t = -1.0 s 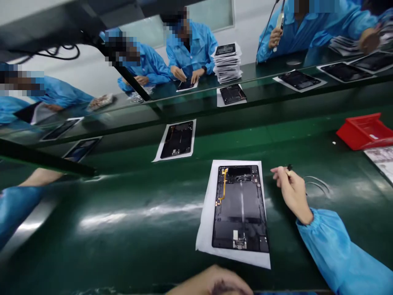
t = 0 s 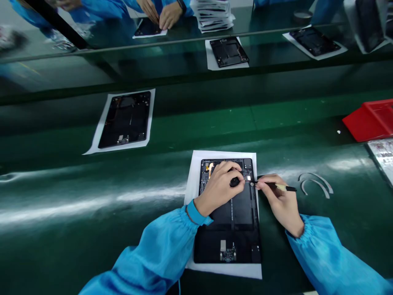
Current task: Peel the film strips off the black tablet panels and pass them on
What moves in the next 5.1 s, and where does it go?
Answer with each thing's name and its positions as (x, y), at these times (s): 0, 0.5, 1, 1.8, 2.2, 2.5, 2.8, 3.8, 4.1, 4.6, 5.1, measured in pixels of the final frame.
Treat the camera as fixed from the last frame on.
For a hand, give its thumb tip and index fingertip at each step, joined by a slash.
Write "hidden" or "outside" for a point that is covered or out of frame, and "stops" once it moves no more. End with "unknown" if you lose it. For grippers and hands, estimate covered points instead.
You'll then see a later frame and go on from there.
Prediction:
black pry tool with tape wrap: (276, 186) (272, 182) (273, 184) (281, 180) (298, 178) (291, 186) (273, 272) outside (274, 210) (338, 217) (256, 245)
narrow white film strip: hidden hidden hidden hidden hidden hidden (229, 260) (251, 279) (255, 220) (319, 182) hidden
left hand: (241, 181)/(243, 183) (241, 181)/(241, 183) (241, 181)/(242, 182) (242, 180)/(244, 173) (230, 185)/(233, 173) (233, 187)/(235, 186) (222, 278)/(221, 278) outside unknown
right hand: (261, 182)/(259, 186) (255, 181)/(255, 183) (256, 182)/(256, 184) (265, 179)/(267, 179) (290, 171)/(281, 172) (297, 180)/(279, 174) (260, 258)/(245, 251) outside/(261, 290) (279, 206)/(270, 199) (338, 213)/(334, 197) (267, 233)/(245, 214)

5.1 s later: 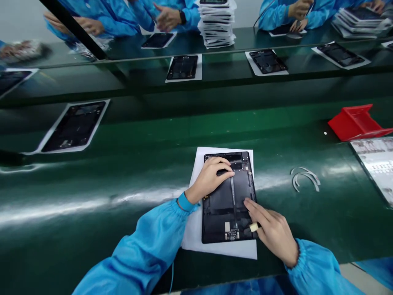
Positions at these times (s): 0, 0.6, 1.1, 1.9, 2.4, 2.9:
black tablet panel with white foam sheet: (228, 197) (228, 197) (228, 197) (230, 199) (215, 174) (188, 110)
black pry tool with tape wrap: (252, 228) (253, 228) (248, 242) (245, 192) (259, 187) (262, 184)
left hand: (233, 174)/(233, 174) (235, 173)/(233, 173) (236, 175)/(231, 167) (190, 223)/(196, 210) (191, 170)/(186, 161) (173, 118)/(162, 112)
right hand: (262, 219)/(242, 202) (263, 218)/(244, 203) (253, 222)/(231, 209) (246, 183)/(238, 172) (258, 176)/(252, 166) (262, 173)/(253, 165)

